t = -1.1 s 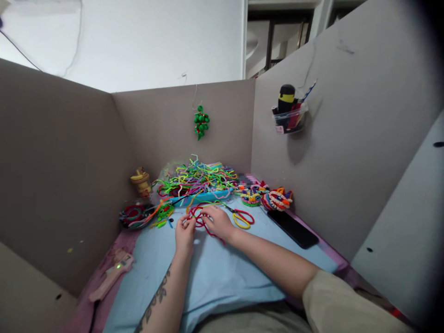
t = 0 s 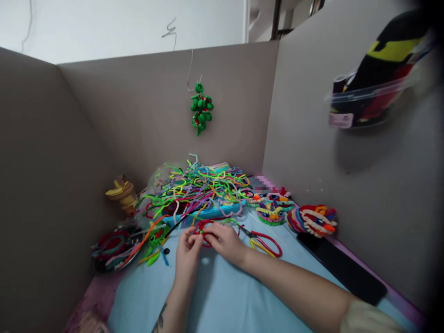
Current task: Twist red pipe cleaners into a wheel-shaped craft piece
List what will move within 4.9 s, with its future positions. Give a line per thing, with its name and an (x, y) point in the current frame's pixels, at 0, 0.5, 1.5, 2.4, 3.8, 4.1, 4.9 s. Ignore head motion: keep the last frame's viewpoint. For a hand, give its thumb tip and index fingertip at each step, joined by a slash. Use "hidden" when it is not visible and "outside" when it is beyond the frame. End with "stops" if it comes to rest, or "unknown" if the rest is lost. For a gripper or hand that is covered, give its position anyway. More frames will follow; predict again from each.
red pipe cleaner wheel: (205, 231) (206, 236) (206, 236) (193, 231) (188, 233) (187, 238) (202, 243)
right hand: (206, 236)/(201, 235) (208, 241)/(205, 246) (214, 247)/(209, 247) (197, 239)/(196, 245) (199, 242)/(195, 235) (203, 236)/(200, 239) (206, 223)/(205, 227)

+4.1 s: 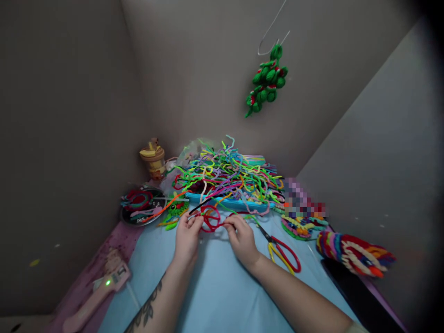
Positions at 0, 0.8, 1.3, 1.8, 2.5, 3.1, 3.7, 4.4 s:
red pipe cleaner wheel: (210, 219) (227, 231) (213, 220) (213, 217) (214, 220) (213, 218) (213, 220) (213, 217)
left hand: (204, 216)/(197, 212) (224, 234)/(219, 226) (212, 221)/(204, 213) (212, 224)/(209, 214) (210, 224)/(210, 213) (213, 227)/(213, 214) (211, 224)/(209, 213) (210, 223)/(210, 211)
right hand: (227, 224)/(223, 225) (237, 214)/(234, 218) (229, 219)/(225, 219) (218, 225)/(215, 231) (220, 223)/(219, 227) (221, 222)/(218, 223) stops

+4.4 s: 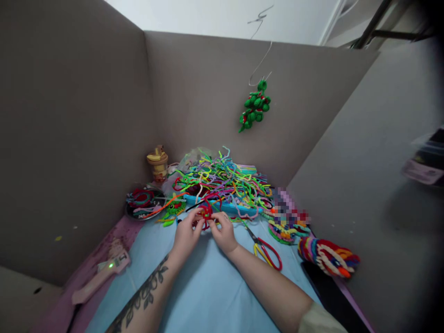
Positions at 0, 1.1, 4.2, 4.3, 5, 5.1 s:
red pipe cleaner wheel: (206, 216) (208, 218) (218, 207) (219, 182) (216, 174) (217, 175)
left hand: (203, 221)/(204, 211) (208, 223)/(205, 211) (216, 212)/(210, 205) (217, 190)/(211, 184) (213, 184)/(214, 179) (213, 185)/(216, 179)
right hand: (211, 221)/(209, 221) (212, 218)/(214, 219) (312, 215)/(302, 205) (296, 193)/(270, 197) (218, 182)/(217, 185) (219, 183)/(218, 185)

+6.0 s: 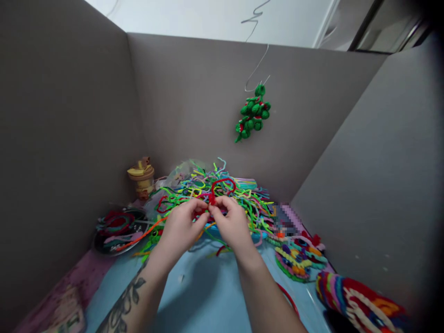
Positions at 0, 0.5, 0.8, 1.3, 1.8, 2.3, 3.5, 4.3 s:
red pipe cleaner wheel: (212, 202) (204, 205) (204, 209) (208, 211) (208, 210) (205, 206) (181, 191) (205, 202)
left hand: (207, 214)/(209, 210) (200, 215)/(202, 210) (198, 219)/(201, 216) (198, 223)/(202, 222) (202, 217)/(202, 214) (202, 214)/(199, 208) (182, 195)/(177, 191) (205, 213)/(203, 205)
right hand: (213, 206)/(211, 209) (230, 199)/(230, 189) (228, 199)/(225, 201) (222, 208)/(215, 210) (220, 213)/(212, 214) (218, 219)/(208, 214) (202, 242)/(180, 248) (214, 206)/(209, 206)

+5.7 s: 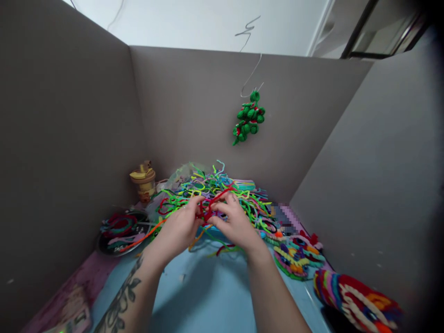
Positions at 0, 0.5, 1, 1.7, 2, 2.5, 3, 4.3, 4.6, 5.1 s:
red pipe cleaner wheel: (206, 209) (212, 209) (214, 198) (196, 199) (197, 201) (194, 203) (203, 204) (189, 191) (197, 196) (203, 197)
left hand: (198, 219)/(205, 201) (202, 219)/(214, 195) (207, 210)/(207, 196) (198, 206)/(195, 202) (198, 208)/(194, 204) (194, 208)/(193, 205) (199, 213)/(199, 209) (187, 196)/(181, 191) (198, 203)/(193, 199) (203, 209)/(199, 204)
right hand: (209, 217)/(207, 214) (214, 215)/(212, 219) (220, 204)/(219, 208) (227, 201)/(227, 200) (230, 204)/(226, 207) (226, 199)/(224, 204) (219, 200)/(220, 208) (190, 271)/(191, 276) (216, 208)/(213, 210) (215, 207)/(208, 207)

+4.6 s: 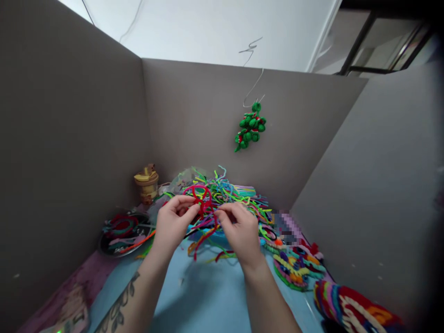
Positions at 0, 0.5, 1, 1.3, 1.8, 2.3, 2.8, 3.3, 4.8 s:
red pipe cleaner wheel: (200, 199) (205, 200) (208, 201) (209, 205) (197, 198) (196, 203) (201, 205) (205, 213) (211, 201)
left hand: (201, 205)/(196, 202) (205, 212)/(201, 207) (210, 215)/(206, 211) (211, 217)/(209, 213) (194, 200)/(187, 195) (200, 210)/(196, 206) (203, 209)/(199, 206) (206, 219)/(208, 218) (214, 216)/(209, 210)
right hand: (218, 211)/(215, 214) (216, 210)/(210, 210) (215, 213)/(214, 212) (216, 214)/(215, 221) (219, 227)/(204, 222) (216, 223)/(209, 218) (205, 223)/(198, 221) (212, 214)/(209, 216) (222, 205)/(219, 210)

